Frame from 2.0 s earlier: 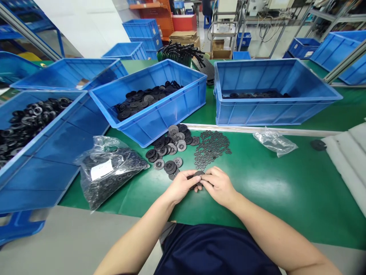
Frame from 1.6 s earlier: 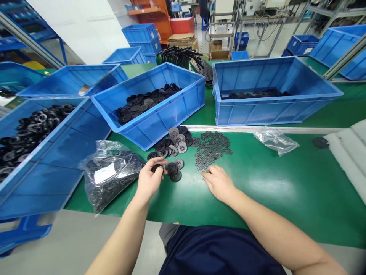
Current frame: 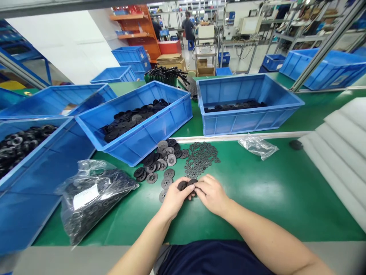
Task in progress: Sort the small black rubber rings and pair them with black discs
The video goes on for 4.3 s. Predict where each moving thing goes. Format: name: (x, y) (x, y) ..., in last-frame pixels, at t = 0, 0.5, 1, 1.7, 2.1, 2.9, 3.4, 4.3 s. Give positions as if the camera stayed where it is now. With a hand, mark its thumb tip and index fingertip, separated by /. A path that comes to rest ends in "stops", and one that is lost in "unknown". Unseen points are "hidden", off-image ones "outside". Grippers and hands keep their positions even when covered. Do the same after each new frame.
stack of black discs: (188, 186) (155, 188) (166, 186) (180, 184) (183, 189) (183, 192) (183, 195) (166, 196)
left hand: (195, 186)/(193, 184) (165, 182)/(159, 181) unknown
right hand: (196, 189)/(193, 191) (194, 177)/(194, 174) (193, 176)/(195, 175) (192, 180)/(190, 176) (195, 184)/(190, 180) (189, 189)/(185, 190) (187, 196)/(184, 196) (219, 163)/(218, 163)

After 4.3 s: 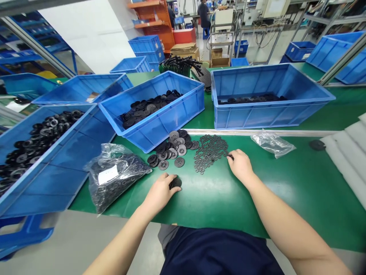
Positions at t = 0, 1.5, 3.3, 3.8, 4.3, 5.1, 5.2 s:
stack of black discs: (176, 183) (194, 179) (178, 158) (195, 165) (182, 154) (179, 149) (179, 150)
left hand: (179, 186)/(177, 177) (199, 178)/(198, 177) (185, 159)/(184, 155) (197, 161)/(200, 160) (186, 151)/(187, 152) (181, 152)/(179, 147) (182, 153)/(180, 148)
right hand: (229, 157)/(228, 156) (201, 185)/(196, 179) (224, 155)/(224, 154) (197, 164)/(195, 163) (206, 158)/(205, 158) (210, 164)/(209, 163) (211, 164)/(210, 163)

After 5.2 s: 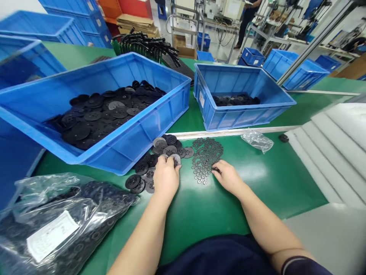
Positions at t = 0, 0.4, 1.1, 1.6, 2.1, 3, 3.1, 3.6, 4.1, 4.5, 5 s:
stack of black discs: (174, 162) (181, 166) (190, 172) (165, 166) (157, 167) (192, 174) (195, 178) (195, 179) (176, 168) (171, 166) (166, 168)
left hand: (179, 166)/(174, 159) (187, 166)/(183, 163) (195, 171)/(191, 172) (171, 162)/(170, 161) (164, 164)/(156, 161) (195, 172)/(194, 173) (199, 174)/(200, 176) (202, 180)/(202, 185) (181, 165)/(183, 166) (175, 161)/(177, 162) (169, 168)/(166, 164)
right hand: (214, 171)/(213, 170) (200, 172)/(198, 170) (199, 175)/(194, 173) (205, 184)/(202, 179) (206, 181)/(207, 179) (204, 178)/(201, 176) (202, 178)/(199, 178) (200, 182)/(196, 184) (207, 165)/(206, 159) (209, 163)/(206, 161) (210, 162)/(208, 163)

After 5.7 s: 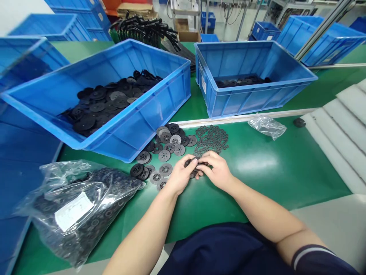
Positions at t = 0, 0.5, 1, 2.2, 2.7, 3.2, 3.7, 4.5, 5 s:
stack of black discs: (194, 166) (195, 166) (162, 156) (193, 162) (188, 161) (81, 97) hidden hidden hidden
second stack of black discs: hidden hidden hidden hidden hidden hidden hidden (190, 159) (203, 160)
left hand: (199, 160)/(197, 163) (199, 161)/(200, 166) (172, 154)/(164, 150) (200, 163)/(196, 165) (192, 159)/(186, 162) (98, 101)/(88, 93) (173, 181)/(153, 159) (194, 160)/(186, 154) (202, 156)/(201, 154)
right hand: (198, 165)/(196, 165) (197, 170)/(198, 163) (209, 155)/(207, 152) (202, 164)/(198, 164) (200, 167)/(196, 161) (201, 169)/(198, 163) (204, 164)/(204, 163) (215, 152)/(215, 151) (204, 162)/(201, 161)

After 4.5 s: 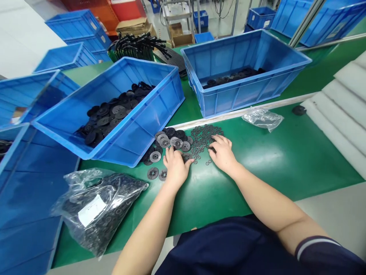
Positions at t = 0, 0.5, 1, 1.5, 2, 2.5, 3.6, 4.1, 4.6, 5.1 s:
second stack of black discs: (186, 159) (196, 159) (197, 160) (165, 151) (163, 159) (187, 159) (172, 147) (180, 154) (192, 159) (178, 154)
left hand: (191, 159)/(183, 154) (194, 155)/(194, 153) (197, 158)/(199, 157) (168, 148)/(166, 150) (171, 159)/(164, 158) (191, 157)/(194, 160) (181, 148)/(177, 141) (185, 156)/(182, 149) (196, 160)/(194, 155) (182, 152)/(179, 151)
right hand: (210, 150)/(209, 149) (197, 160)/(194, 159) (199, 162)/(196, 162) (200, 162)/(197, 157) (200, 159)/(199, 159) (195, 161)/(192, 160) (201, 157)/(199, 156) (197, 159)/(197, 158) (196, 160)/(193, 160) (204, 157)/(203, 150)

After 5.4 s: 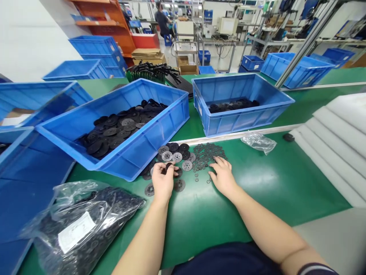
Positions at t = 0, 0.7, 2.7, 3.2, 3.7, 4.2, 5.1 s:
second stack of black discs: (170, 169) (187, 174) hidden (175, 173) (195, 177) (168, 171) (194, 180)
left hand: (174, 165)/(170, 168) (191, 170)/(192, 171) unknown
right hand: (212, 173)/(210, 169) (206, 170)/(205, 170) (209, 179)/(208, 180) (202, 181)/(200, 179) (201, 180)/(198, 178) (199, 184)/(197, 179) (198, 182)/(196, 178)

